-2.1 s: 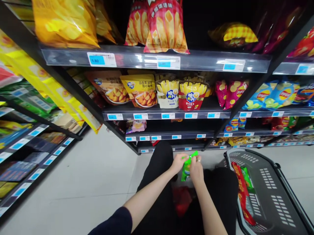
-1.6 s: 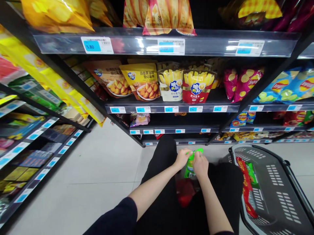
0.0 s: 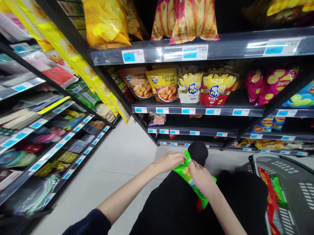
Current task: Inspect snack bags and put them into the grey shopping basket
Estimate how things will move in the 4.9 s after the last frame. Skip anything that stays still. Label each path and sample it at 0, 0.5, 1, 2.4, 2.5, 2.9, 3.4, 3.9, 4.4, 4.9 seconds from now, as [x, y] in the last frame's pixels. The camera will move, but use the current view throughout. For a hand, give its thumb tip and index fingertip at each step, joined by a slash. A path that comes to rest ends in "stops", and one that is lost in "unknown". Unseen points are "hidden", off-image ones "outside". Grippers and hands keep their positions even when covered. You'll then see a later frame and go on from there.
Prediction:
green peanut snack bag: [191, 178] [189, 179] [192, 176] [189, 184] [190, 185] [190, 184] [191, 186] [189, 188] stops
left hand: [183, 163]/[186, 165] [180, 162]/[178, 166] [180, 157]/[178, 162] [188, 171]/[192, 171] [189, 172]/[192, 172] [187, 170]/[191, 171] [207, 186]/[204, 183] [210, 183]/[205, 184] [211, 184]/[207, 180] [212, 181]/[209, 180]
right hand: [192, 168]/[189, 168] [189, 167]/[190, 170] [203, 171]/[201, 177] [200, 182]/[198, 183] [202, 186]/[200, 188] [205, 181]/[203, 184] [210, 190]/[212, 177] [212, 192]/[215, 177] [214, 187]/[215, 175] [215, 187]/[216, 174]

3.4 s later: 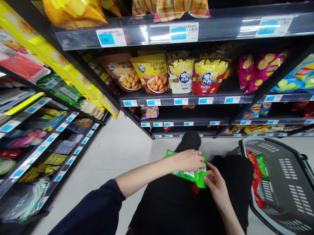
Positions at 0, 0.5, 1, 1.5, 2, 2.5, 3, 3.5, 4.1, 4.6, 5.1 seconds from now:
green peanut snack bag: [187, 173] [185, 175] [185, 172] [184, 173] [190, 173] [194, 171] [195, 169] [204, 163] [211, 170] [216, 180] [220, 182]
left hand: [201, 171]/[199, 169] [204, 168]/[200, 170] [205, 169]/[202, 166] [206, 167]/[204, 166] [209, 159]/[203, 162] [208, 153]/[204, 156] [204, 152]/[201, 154] [208, 149]/[208, 150] [220, 157]/[216, 154] [224, 179]/[223, 157] [217, 209]/[220, 168]
right hand: [204, 175]/[206, 163] [206, 176]/[209, 163] [208, 171]/[209, 160] [209, 171]/[210, 160] [213, 168]/[212, 155] [211, 152]/[210, 159] [206, 148]/[208, 155] [211, 145]/[214, 152] [219, 145]/[222, 156] [225, 145]/[228, 153] [229, 144]/[233, 150]

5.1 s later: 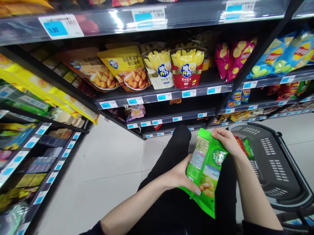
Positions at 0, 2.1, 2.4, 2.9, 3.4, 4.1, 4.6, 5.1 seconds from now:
green peanut snack bag: [205, 171] [227, 181] [217, 174] [204, 173] [204, 172] [202, 193] [216, 166] [226, 162]
left hand: [202, 197]/[205, 158] [196, 166]/[192, 171] [191, 167]/[190, 170] [181, 156]/[179, 163] [186, 157]/[189, 157] [186, 205]/[202, 183] [210, 155]/[208, 148] [239, 138]/[228, 136]
right hand: [211, 133]/[216, 139] [282, 197]/[269, 191] [250, 175]/[249, 169] [243, 175]/[242, 177] [246, 174]/[242, 171] [265, 192]/[271, 194] [284, 189]/[277, 186] [284, 168]/[272, 161]

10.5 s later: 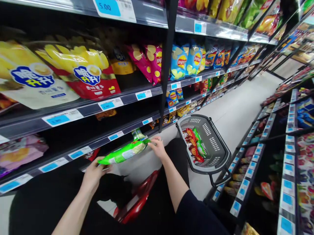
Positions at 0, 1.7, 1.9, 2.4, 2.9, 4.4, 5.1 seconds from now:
green peanut snack bag: [125, 152] [130, 155] [132, 158] [126, 157] [112, 168] [134, 157] [132, 154]
left hand: [109, 163]/[108, 159] [110, 156]/[110, 155] [116, 160]/[116, 161] [102, 158]/[103, 159] [103, 155]/[119, 156] [122, 165]/[117, 149] [113, 160]/[104, 166]
right hand: [147, 144]/[147, 143] [147, 143]/[148, 146] [146, 145]/[145, 148] [144, 144]/[145, 148] [107, 188]/[113, 187] [145, 154]/[148, 145] [146, 151]/[149, 143]

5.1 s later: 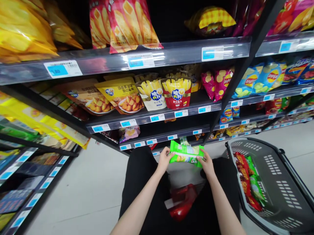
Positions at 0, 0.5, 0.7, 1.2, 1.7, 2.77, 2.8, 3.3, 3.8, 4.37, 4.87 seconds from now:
green peanut snack bag: [187, 154] [190, 154] [190, 154] [189, 155] [188, 158] [186, 161] [187, 161] [189, 157] [191, 156] [193, 170] [194, 166]
left hand: [175, 153]/[170, 154] [176, 153]/[170, 155] [176, 154]/[170, 155] [173, 153]/[170, 147] [173, 150]/[171, 149] [170, 148]/[172, 150] [171, 148]/[172, 150] [174, 150]/[174, 153] [173, 148]/[178, 149] [181, 183]/[187, 175] [182, 178]/[182, 172]
right hand: [198, 156]/[199, 150] [206, 153]/[208, 148] [206, 154]/[206, 149] [208, 158]/[205, 158] [204, 155]/[204, 154] [203, 154]/[205, 159] [204, 154]/[205, 159] [201, 154]/[200, 153] [206, 153]/[205, 152] stops

